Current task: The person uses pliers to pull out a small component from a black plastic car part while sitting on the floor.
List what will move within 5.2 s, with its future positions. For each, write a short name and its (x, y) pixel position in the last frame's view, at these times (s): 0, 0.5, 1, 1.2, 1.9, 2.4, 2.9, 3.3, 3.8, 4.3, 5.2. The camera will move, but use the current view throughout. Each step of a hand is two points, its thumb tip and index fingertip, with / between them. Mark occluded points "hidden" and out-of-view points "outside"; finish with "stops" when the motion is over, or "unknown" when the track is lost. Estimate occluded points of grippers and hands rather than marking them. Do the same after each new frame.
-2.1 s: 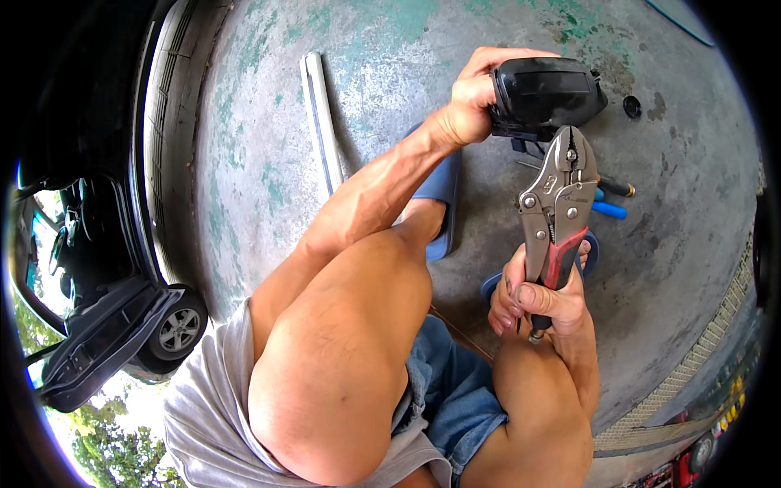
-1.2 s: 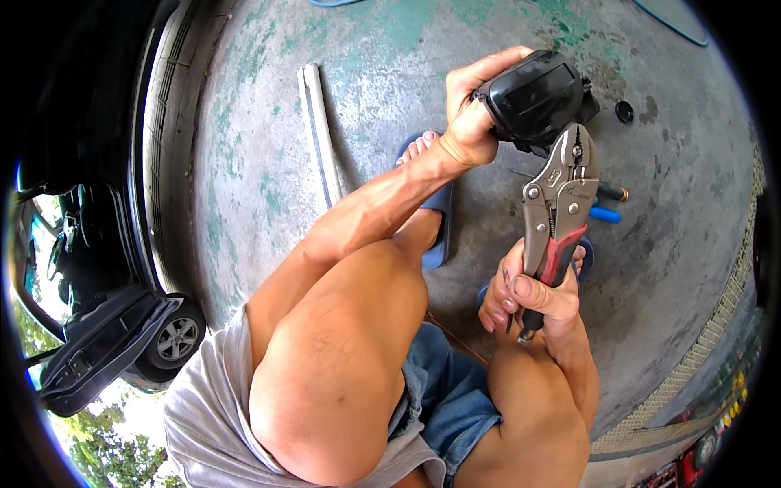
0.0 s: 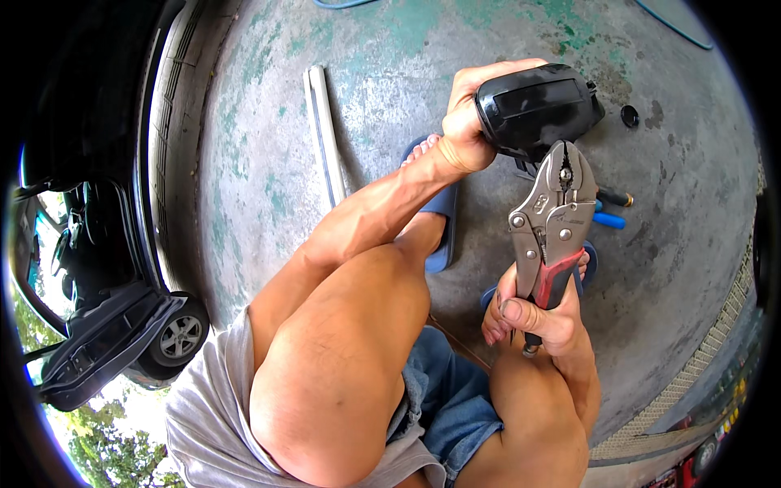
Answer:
black plastic car part housing: (535, 110) (531, 104) (528, 96) (519, 96) (478, 54) (509, 56) (515, 69) (508, 63) (447, 49) (437, 72) (433, 88)
locking pliers with red and black handle: (550, 234) (551, 227) (547, 217) (541, 207) (536, 163) (558, 177) (581, 163) (575, 150) (551, 193) (510, 181) (501, 185)
left hand: (506, 97)/(544, 81) (506, 94)/(542, 71) (500, 87)/(537, 75) (491, 84)/(532, 69) (464, 47)/(492, 25) (509, 58)/(528, 37) (492, 52)/(533, 38) (478, 53)/(528, 35) (425, 37)/(459, 11) (430, 71)/(444, 46) (402, 86)/(443, 63)
right hand: (506, 303)/(508, 304) (507, 296)/(507, 295) (503, 285)/(501, 281) (507, 275)/(498, 266) (580, 238)/(482, 233) (550, 295)/(494, 251) (525, 299)/(511, 261) (523, 307)/(514, 271) (511, 265)/(511, 245) (469, 225)/(466, 218) (515, 211)/(523, 185)

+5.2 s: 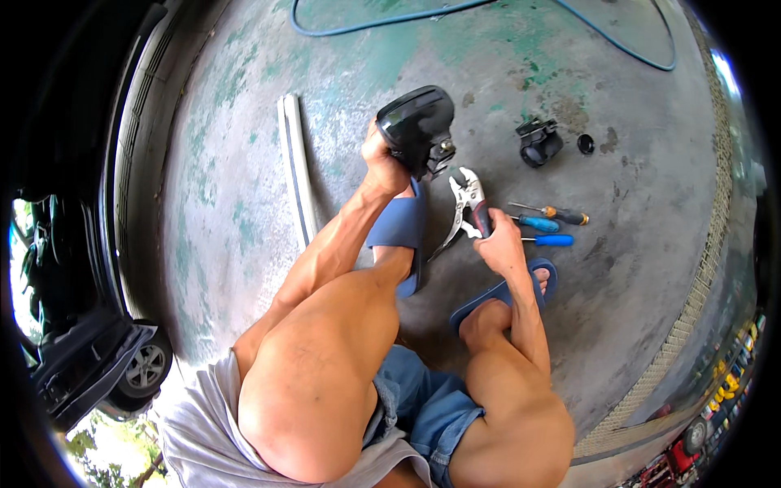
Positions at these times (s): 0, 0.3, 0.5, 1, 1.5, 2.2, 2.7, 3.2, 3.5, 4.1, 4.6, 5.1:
black plastic car part housing: (416, 127) (419, 129) (414, 114) (451, 120) (474, 100) (554, 92) (533, 110) (506, 123) (502, 135) (502, 154) stops
locking pliers with red and black handle: (469, 215) (509, 230) (547, 247) (593, 270) (598, 271) (593, 284) (611, 289) (543, 237) (548, 236) (541, 231) stops
left hand: (389, 124)/(425, 102) (399, 122)/(430, 102) (387, 107)/(426, 91) (431, 105)/(473, 98) (453, 93)/(486, 69) (531, 81)/(557, 48) (521, 101)/(529, 76) (499, 127)/(491, 72) (487, 141)/(480, 72) (498, 165)/(485, 84) stops
right hand: (482, 239)/(489, 214) (498, 249)/(504, 224) (543, 292)/(558, 247) (557, 312)/(577, 233) (581, 339)/(591, 224) (578, 354)/(566, 268) (579, 351)/(596, 247) (527, 275)/(561, 211) (537, 269)/(583, 211) (525, 263)/(583, 209) stops

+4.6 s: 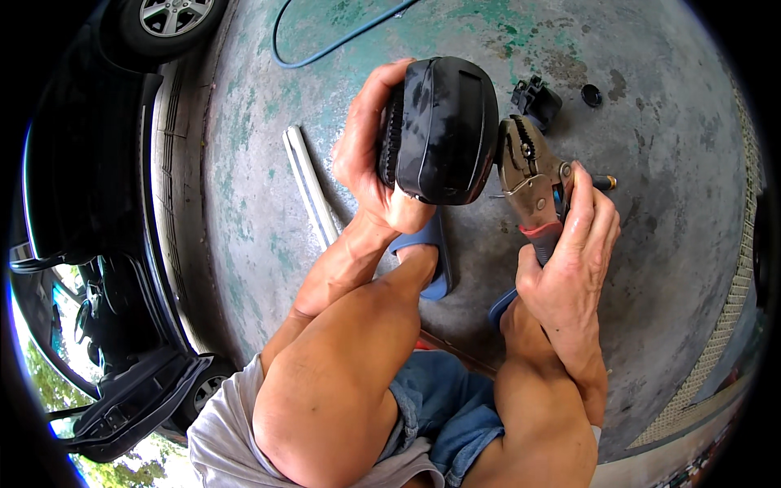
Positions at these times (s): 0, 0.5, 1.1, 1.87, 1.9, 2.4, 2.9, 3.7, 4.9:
black plastic car part housing: (442, 131) (445, 129) (445, 126) (445, 125) (446, 125) (444, 122) (444, 122) (450, 121) (451, 118)
left hand: (440, 138)/(398, 66) (446, 141)/(400, 66) (444, 134)/(399, 64) (442, 130)/(399, 64) (440, 130)/(398, 64) (435, 122)/(396, 62) (439, 124)/(397, 60) (451, 131)/(403, 60) (449, 129)/(397, 58)

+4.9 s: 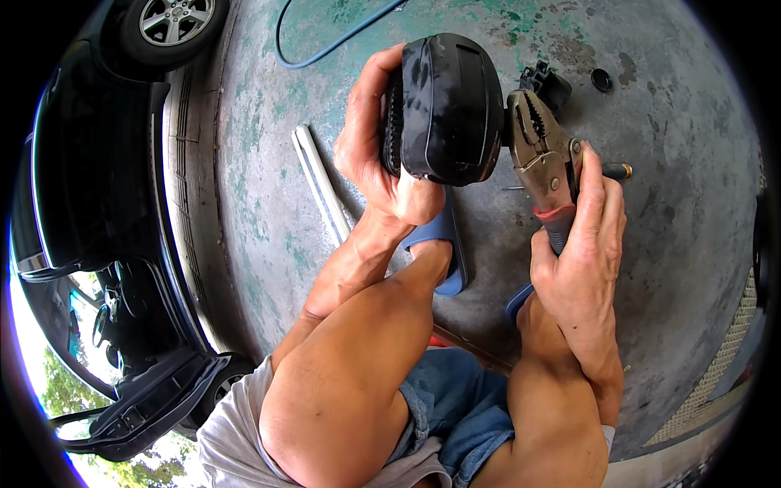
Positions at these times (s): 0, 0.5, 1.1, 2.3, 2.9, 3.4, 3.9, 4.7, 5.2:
black plastic car part housing: (445, 109) (451, 109) (491, 116) (500, 141) (511, 142) (513, 152) (482, 140) (446, 131) (453, 128)
locking pliers with red and black handle: (550, 183) (550, 179) (552, 178) (527, 194) (533, 195) (533, 198) (546, 191) (527, 195) (528, 197)
left hand: (442, 120)/(385, 51) (444, 115)/(392, 52) (484, 126)/(460, 70) (491, 146)/(482, 114) (498, 149)/(489, 115) (501, 157)/(495, 123) (485, 149)/(452, 86) (446, 140)/(422, 87) (444, 146)/(442, 93)
right hand: (544, 231)/(585, 143) (560, 218)/(583, 139) (549, 212)/(571, 161) (518, 210)/(530, 191) (524, 211)/(534, 201) (527, 213)/(537, 207) (539, 216)/(560, 193) (525, 229)/(546, 199) (528, 238)/(548, 205)

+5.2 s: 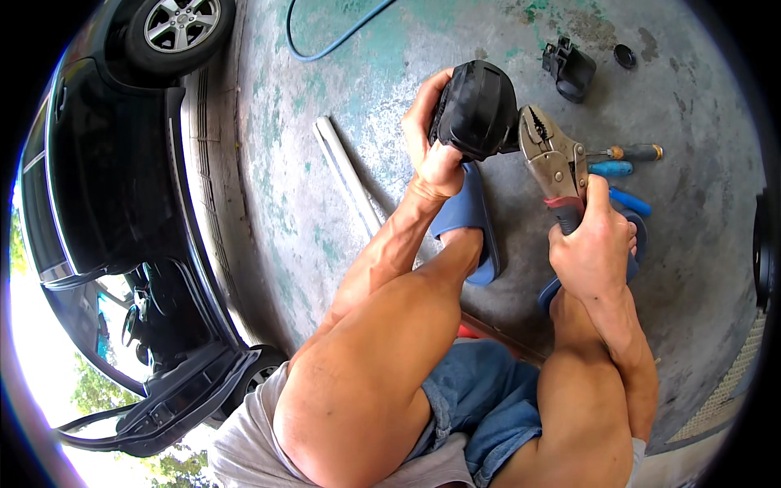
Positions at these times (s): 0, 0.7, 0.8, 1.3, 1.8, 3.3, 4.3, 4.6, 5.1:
black plastic car part housing: (476, 110) (480, 112) (481, 112) (483, 115) (481, 108) (504, 109) (459, 139) (455, 139) (454, 124)
locking pliers with red and black handle: (559, 181) (558, 182) (559, 182) (558, 183) (559, 175) (575, 209) (546, 235) (542, 231) (539, 228)
left hand: (468, 129)/(461, 73) (460, 137)/(473, 77) (459, 135)/(475, 77) (457, 130)/(481, 88) (461, 127)/(477, 76) (528, 175)/(503, 85) (499, 201)/(442, 120) (492, 195)/(441, 128) (493, 187)/(456, 95)
right hand: (561, 224)/(580, 189) (562, 228)/(580, 195) (563, 227)/(579, 191) (563, 227)/(574, 192) (561, 220)/(579, 180) (574, 265)/(555, 208) (527, 303)/(516, 253) (523, 298)/(512, 244) (522, 303)/(511, 241)

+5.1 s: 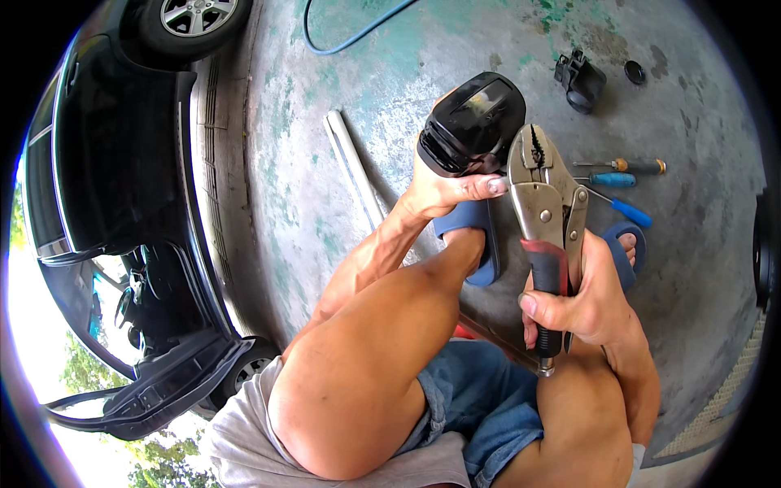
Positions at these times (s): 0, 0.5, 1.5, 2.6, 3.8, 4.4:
black plastic car part housing: (473, 124) (472, 125) (504, 121) (546, 119) (530, 126) (514, 132)
locking pliers with red and black handle: (549, 229) (553, 235) (575, 229) (603, 228) (590, 233) (576, 227)
left hand: (506, 188)/(477, 97) (520, 203)/(469, 79) (526, 195)/(501, 94) (558, 183)/(535, 97) (541, 191)/(529, 95) (520, 158)/(508, 97)
right hand: (528, 301)/(521, 241) (536, 310)/(526, 243) (551, 298)/(554, 246) (598, 279)/(593, 238) (573, 298)/(576, 245) (563, 278)/(558, 238)

